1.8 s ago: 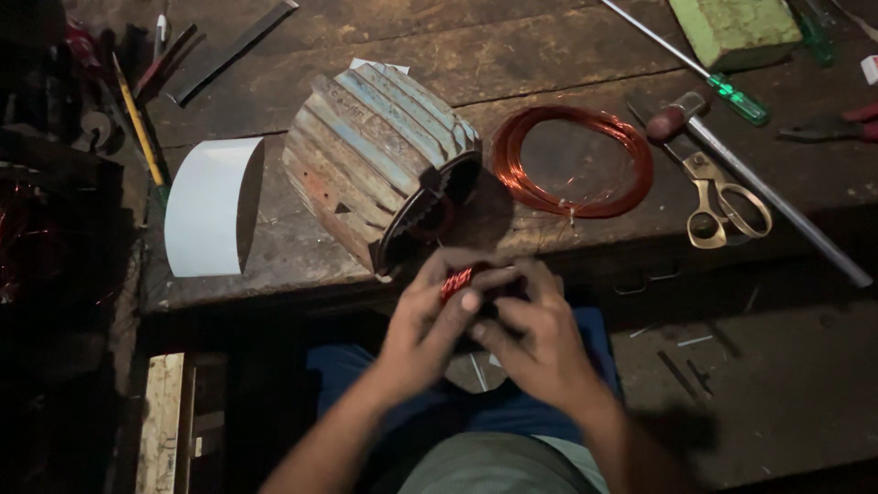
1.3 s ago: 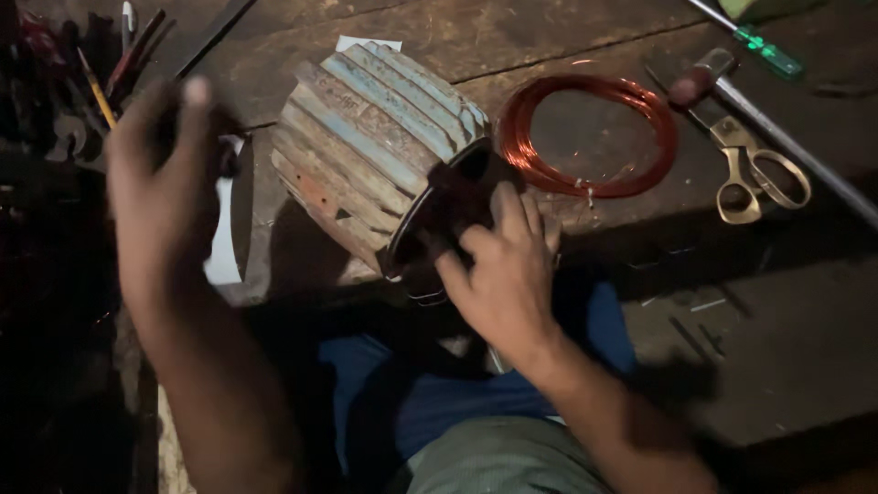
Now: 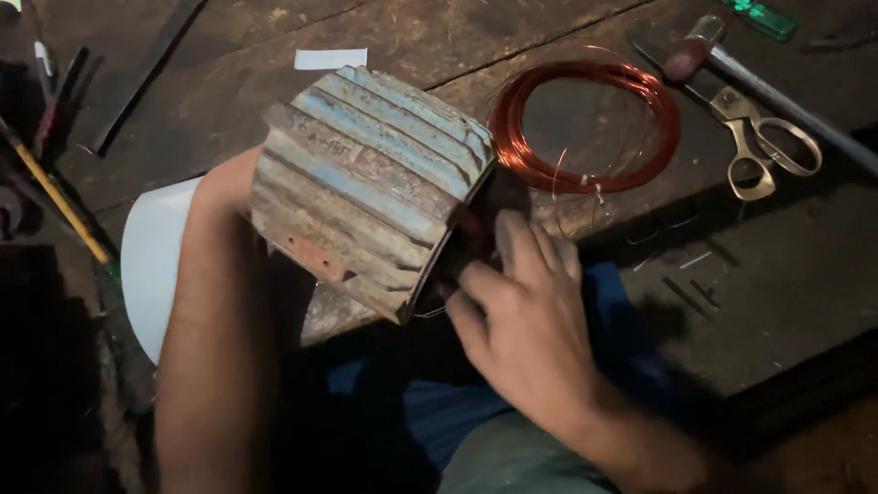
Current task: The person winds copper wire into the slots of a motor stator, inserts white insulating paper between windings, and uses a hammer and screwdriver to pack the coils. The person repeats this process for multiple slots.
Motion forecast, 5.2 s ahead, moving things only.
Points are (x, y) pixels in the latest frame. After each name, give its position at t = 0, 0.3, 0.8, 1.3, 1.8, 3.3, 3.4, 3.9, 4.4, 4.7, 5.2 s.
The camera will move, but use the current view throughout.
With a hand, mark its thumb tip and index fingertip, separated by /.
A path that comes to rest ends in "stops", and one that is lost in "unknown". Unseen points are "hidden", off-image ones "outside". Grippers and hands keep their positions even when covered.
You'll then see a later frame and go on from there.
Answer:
finned motor stator housing: (373, 192) (373, 191) (375, 192) (374, 193) (371, 193) (363, 192) (355, 193) (359, 189) (381, 186) stops
copper winding coil: (466, 233) (468, 231) (472, 235) (472, 234) (471, 244) (416, 243) (413, 240) (470, 258) stops
white insulating paper sheet: (154, 261) (154, 261) (154, 261) (154, 261) (154, 261) (154, 261) (154, 261) (154, 261) (154, 261) (251, 277) (171, 262)
brass-handled scissors: (742, 121) (742, 121) (742, 121) (742, 121) (742, 121) (742, 121) (742, 121) (742, 121) (742, 121) (742, 121) (708, 219)
left hand: (318, 185)/(340, 139) (312, 195)/(328, 138) (316, 186)/(336, 138) (325, 191)/(335, 124) (309, 179)/(322, 133) (257, 190)/(242, 146) (249, 190)/(246, 162) (261, 184)/(263, 163) (218, 375)/(177, 325) (260, 359)/(241, 328) (222, 366)/(207, 360)
right hand: (449, 299)/(467, 277) (442, 296)/(461, 250) (453, 297)/(470, 270) (456, 292)/(477, 262) (446, 287)/(454, 250) (439, 306)/(433, 269) (437, 314)/(441, 263) (448, 305)/(460, 269) (495, 380)/(498, 373) (712, 213)/(743, 173) (743, 274)/(692, 255)

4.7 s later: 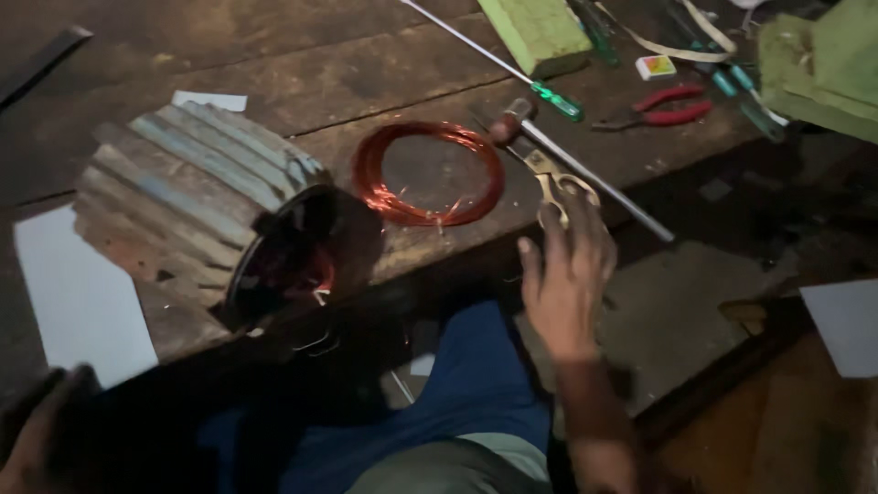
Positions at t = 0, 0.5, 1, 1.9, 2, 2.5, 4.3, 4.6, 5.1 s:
white insulating paper sheet: (82, 299) outside (73, 312) (96, 332) (87, 347) (193, 377) hidden outside outside
brass-handled scissors: (549, 176) (527, 250) (289, 425) (231, 443) (237, 439) (207, 441) hidden (103, 295) (103, 295)
narrow white paper strip: hidden hidden hidden hidden hidden (56, 430) hidden (367, 381) (309, 283)
left hand: (96, 402)/(76, 367) (35, 403)/(19, 400) outside/(6, 415) (15, 447)/(52, 441) outside/(38, 434) (51, 443)/(81, 429) (303, 379)/(298, 359) (319, 411)/(318, 390) (44, 195)/(44, 184)
right hand: (524, 244)/(541, 213) (549, 293)/(518, 281) (315, 483)/(321, 463) outside/(265, 487) outside/(270, 487) outside (348, 415)/(345, 397) (372, 396)/(371, 381) (284, 288)/(297, 275)

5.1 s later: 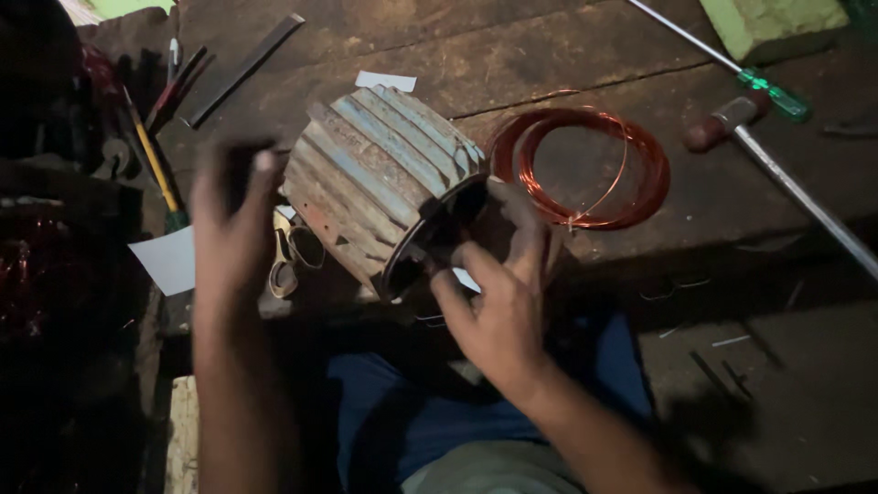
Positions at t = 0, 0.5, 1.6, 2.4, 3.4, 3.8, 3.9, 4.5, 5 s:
finned motor stator housing: (384, 189) (387, 190) (389, 188) (395, 187) (388, 172) (369, 181) (371, 178) (375, 157) (355, 149)
copper winding coil: (453, 244) (453, 244) (459, 247) hidden (435, 255) (449, 225) (452, 219) (468, 186) (452, 188)
left hand: (270, 164)/(270, 154) (334, 161)/(340, 139) (351, 175)/(352, 141) (358, 172)/(355, 117) (332, 125)/(331, 122) (306, 106)/(325, 115) (311, 108)/(321, 120) (331, 113)/(343, 104) (288, 119)/(298, 114)
right hand: (440, 278)/(454, 267) (427, 284)/(434, 258) (434, 277)/(453, 250) (456, 275)/(466, 254) (459, 245)/(465, 212) (465, 210)/(460, 210) (466, 206)/(460, 204) (483, 204)/(471, 171) (457, 192)/(456, 165)

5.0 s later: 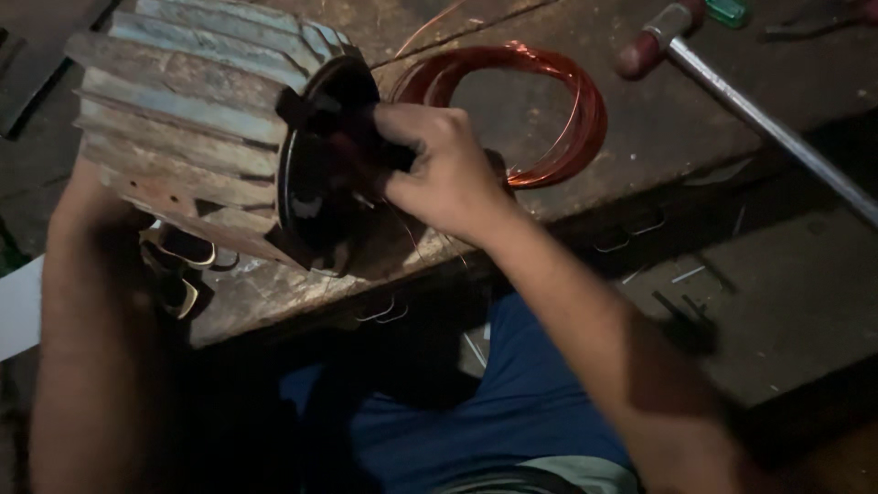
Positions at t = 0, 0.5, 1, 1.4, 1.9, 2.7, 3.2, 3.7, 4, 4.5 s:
finned motor stator housing: (226, 126) (219, 131) (226, 132) (221, 132) (218, 133) (240, 140) (258, 138) (242, 147) (228, 140) (238, 135)
copper winding coil: (359, 158) (359, 159) (371, 156) (367, 158) (370, 160) (372, 167) (382, 164) (371, 164) (366, 171) (376, 160)
left hand: (147, 104)/(163, 97) (140, 86)/(167, 81) (137, 71)/(167, 64) (155, 84)/(172, 68) (176, 84)/(195, 52) (184, 92)/(197, 86) (211, 94)/(224, 84) (133, 68)/(177, 61) (141, 80)/(178, 71) (185, 99)/(202, 83)
right hand: (366, 162)/(358, 129) (365, 156)/(366, 129) (380, 157)/(386, 110) (381, 160)/(370, 115) (386, 157)/(371, 110) (407, 154)/(389, 124) (395, 140)/(379, 107) (397, 153)/(384, 130) (398, 144)/(378, 124) (386, 160)/(380, 110)

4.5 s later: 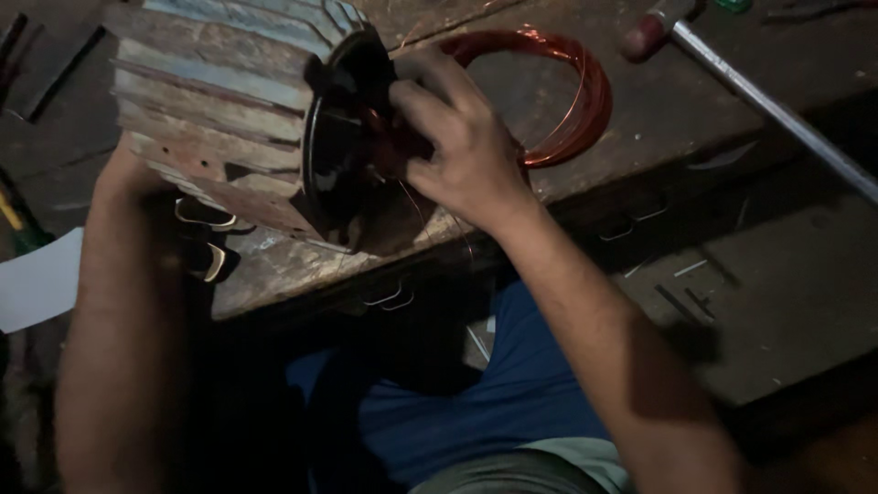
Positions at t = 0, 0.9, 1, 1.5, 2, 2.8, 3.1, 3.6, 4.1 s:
left hand: (199, 86)/(215, 71) (221, 100)/(232, 79) (215, 99)/(227, 79) (190, 88)/(205, 74) (180, 83)/(202, 72) (202, 86)/(220, 73) (200, 90)/(217, 76) (216, 78)/(227, 57) (193, 69)/(216, 55)
right hand: (396, 144)/(392, 93) (388, 135)/(386, 107) (385, 136)/(382, 106) (391, 138)/(386, 131) (385, 134)/(385, 125) (393, 133)/(389, 116) (414, 127)/(394, 103) (415, 143)/(409, 118) (406, 128)/(387, 102)

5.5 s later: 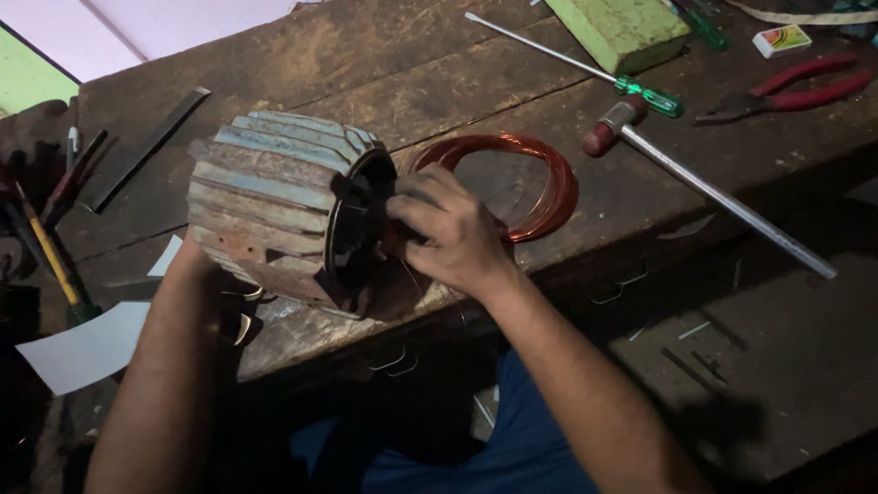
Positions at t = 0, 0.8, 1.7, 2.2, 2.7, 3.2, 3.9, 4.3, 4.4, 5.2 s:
left hand: (267, 197)/(279, 173) (233, 181)/(253, 173) (231, 191)/(244, 176) (239, 178)/(255, 166) (246, 183)/(258, 169) (243, 173)/(254, 157) (232, 180)/(247, 166) (238, 186)/(252, 170) (238, 187)/(252, 171) (244, 188)/(260, 173)
right hand: (404, 228)/(392, 207) (402, 225)/(394, 185) (383, 224)/(387, 216) (374, 217)/(383, 210) (415, 210)/(401, 198) (387, 217)/(387, 194) (396, 230)/(393, 204) (388, 231)/(392, 191) (383, 234)/(390, 194) (387, 228)/(382, 198)

